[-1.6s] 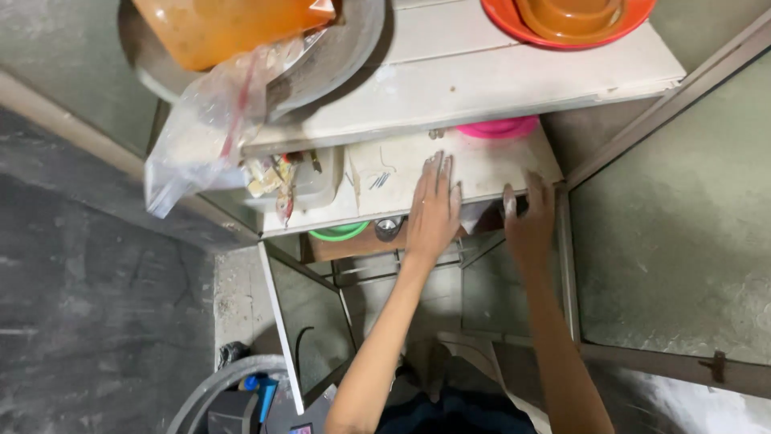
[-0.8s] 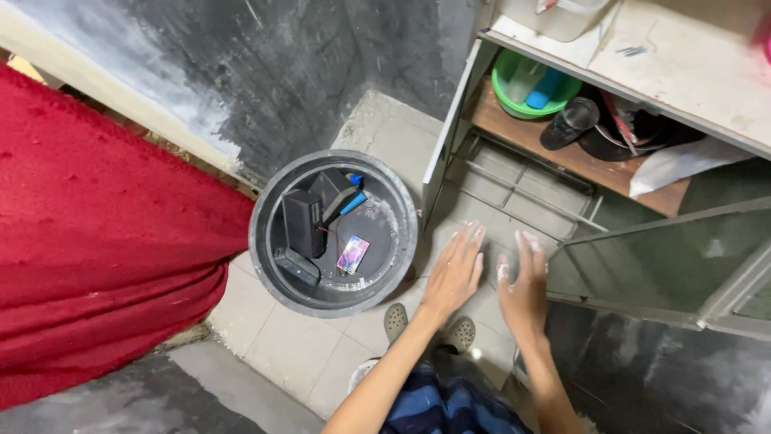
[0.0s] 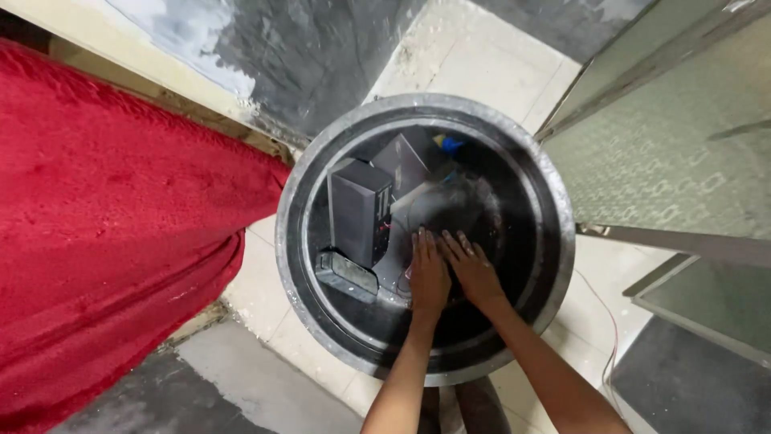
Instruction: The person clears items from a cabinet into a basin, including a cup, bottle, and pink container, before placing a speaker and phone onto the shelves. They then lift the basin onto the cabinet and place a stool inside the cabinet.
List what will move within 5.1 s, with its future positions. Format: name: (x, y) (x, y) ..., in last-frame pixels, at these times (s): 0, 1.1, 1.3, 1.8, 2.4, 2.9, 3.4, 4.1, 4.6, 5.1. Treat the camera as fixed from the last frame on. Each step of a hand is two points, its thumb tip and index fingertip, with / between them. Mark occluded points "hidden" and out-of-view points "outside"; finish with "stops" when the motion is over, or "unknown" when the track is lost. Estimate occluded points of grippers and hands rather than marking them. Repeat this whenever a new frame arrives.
small pink and blue box: hidden (581, 339) (712, 421) outside hidden hidden hidden hidden hidden hidden
left hand: (438, 260)/(430, 233) (632, 393)/(613, 318) outside unknown
right hand: (462, 268)/(443, 238) (610, 375)/(607, 313) outside unknown

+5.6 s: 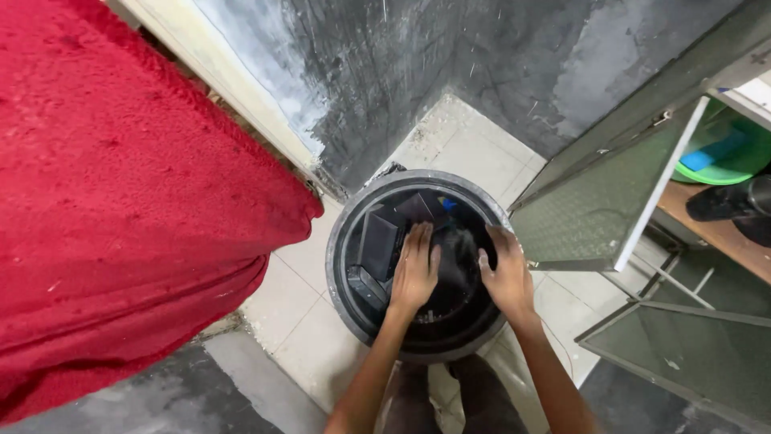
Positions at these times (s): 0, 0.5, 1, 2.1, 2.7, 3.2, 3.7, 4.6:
blue plastic cup: (461, 239) (460, 228) (458, 220) (638, 327) outside outside outside outside
left hand: (437, 248)/(429, 225) (434, 225)/(430, 214) (438, 235)/(436, 225) (578, 317)/(590, 290) outside outside outside outside
right hand: (481, 252)/(491, 225) (451, 232)/(459, 212) (457, 232)/(461, 227) (602, 333)/(620, 326) outside outside outside outside

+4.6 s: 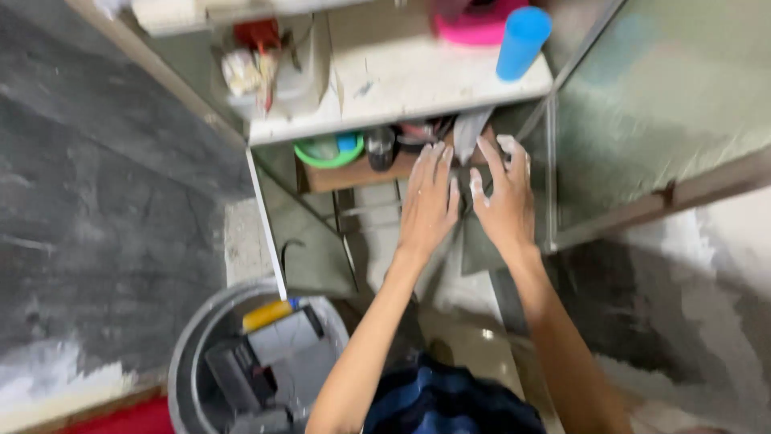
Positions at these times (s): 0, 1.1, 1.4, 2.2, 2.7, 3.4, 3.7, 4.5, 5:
yellow bottle with blue cap: (269, 315) (269, 315) (269, 315) (293, 287) (284, 287) (248, 289) (242, 315) (364, 343) (441, 232)
left hand: (452, 182)/(447, 146) (270, 373)/(256, 353) (250, 346)/(239, 330) (290, 300)/(279, 288) (290, 297)/(282, 280) (260, 303)/(239, 292) (250, 327)/(228, 314) (352, 345)/(339, 318) (408, 247)/(393, 214)
right hand: (474, 173)/(482, 138) (289, 358)/(278, 348) (274, 330)/(263, 320) (313, 290)/(315, 273) (291, 288)/(292, 273) (252, 299)/(248, 267) (249, 326)/(246, 299) (365, 347)/(379, 319) (432, 244)/(451, 204)

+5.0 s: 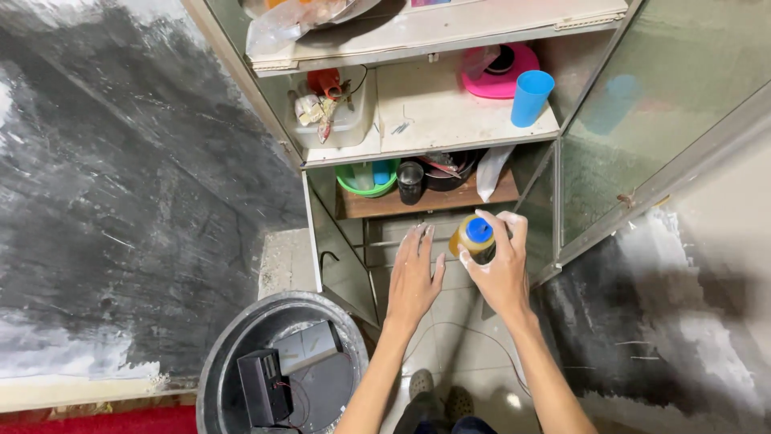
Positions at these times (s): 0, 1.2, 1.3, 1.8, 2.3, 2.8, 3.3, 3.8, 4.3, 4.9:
left hand: (442, 257)/(428, 227) (445, 85)/(439, 76) (446, 84)/(441, 80) (449, 96)/(440, 91) (447, 92)/(443, 90) (444, 106)/(431, 83) (455, 186)/(436, 159) (426, 302)/(400, 280) (327, 402)/(304, 383) outside
right hand: (464, 251)/(480, 213) (470, 82)/(475, 63) (473, 85)/(477, 67) (469, 95)/(473, 79) (471, 98)/(477, 81) (470, 91)/(470, 74) (472, 176)/(476, 141) (434, 300)/(423, 265) (344, 388)/(330, 361) (297, 422)/(288, 395)

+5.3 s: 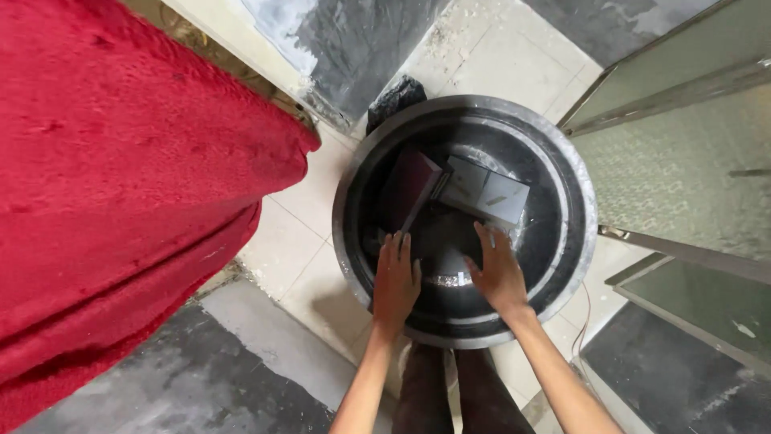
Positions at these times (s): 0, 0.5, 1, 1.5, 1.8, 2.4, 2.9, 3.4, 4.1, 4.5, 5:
gray Sony speaker: (484, 193) (484, 193) (497, 195) (523, 222) (559, 251) (631, 326) (633, 351) (652, 372) outside outside outside
black speaker with wires: (411, 189) (411, 189) (435, 179) (432, 183) (432, 182) (432, 221) (482, 234) (511, 255) (470, 247) stops
left hand: (415, 261)/(405, 235) (430, 222)/(412, 190) (441, 213)/(403, 169) (448, 216)/(400, 176) (451, 218)/(401, 177) (456, 260)/(396, 214) (499, 265)/(459, 223) (522, 279)/(501, 238) outside outside unknown
right hand: (466, 261)/(480, 223) (478, 221)/(498, 176) (477, 220)/(497, 168) (508, 230)/(561, 209) (540, 261)/(593, 242) (603, 324)/(655, 305) (610, 354)/(673, 338) (621, 368)/(687, 361) outside outside unknown

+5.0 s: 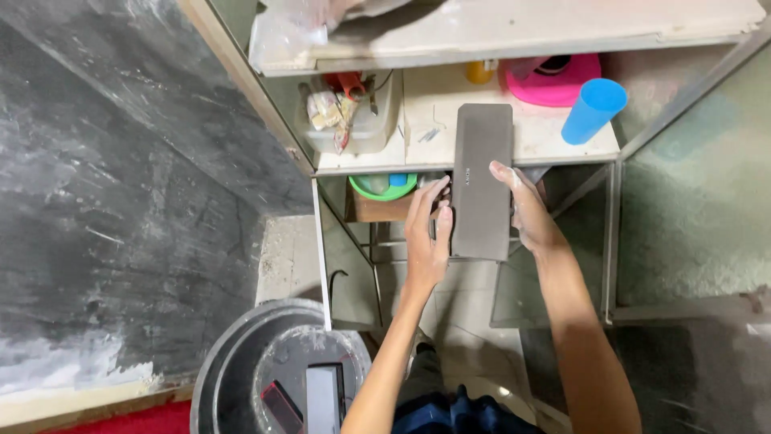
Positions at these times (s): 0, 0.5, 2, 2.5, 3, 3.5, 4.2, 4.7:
gray Sony speaker: (482, 181) (464, 105) (450, 106) (452, 106) (444, 105) (449, 73) (449, 73) hidden
left hand: (449, 206)/(444, 177) (425, 115)/(430, 99) (423, 116)/(423, 101) (428, 94)/(421, 94) (427, 93)/(419, 91) (416, 137)/(414, 108) (456, 280)/(432, 250) (349, 422)/(325, 399)
right hand: (496, 167)/(485, 164) (471, 64)/(476, 77) (472, 39)/(480, 44) (472, 51)/(480, 52) (460, 100)/(467, 89) (453, 120)/(460, 91) (478, 267)/(462, 234) (373, 408)/(359, 375)

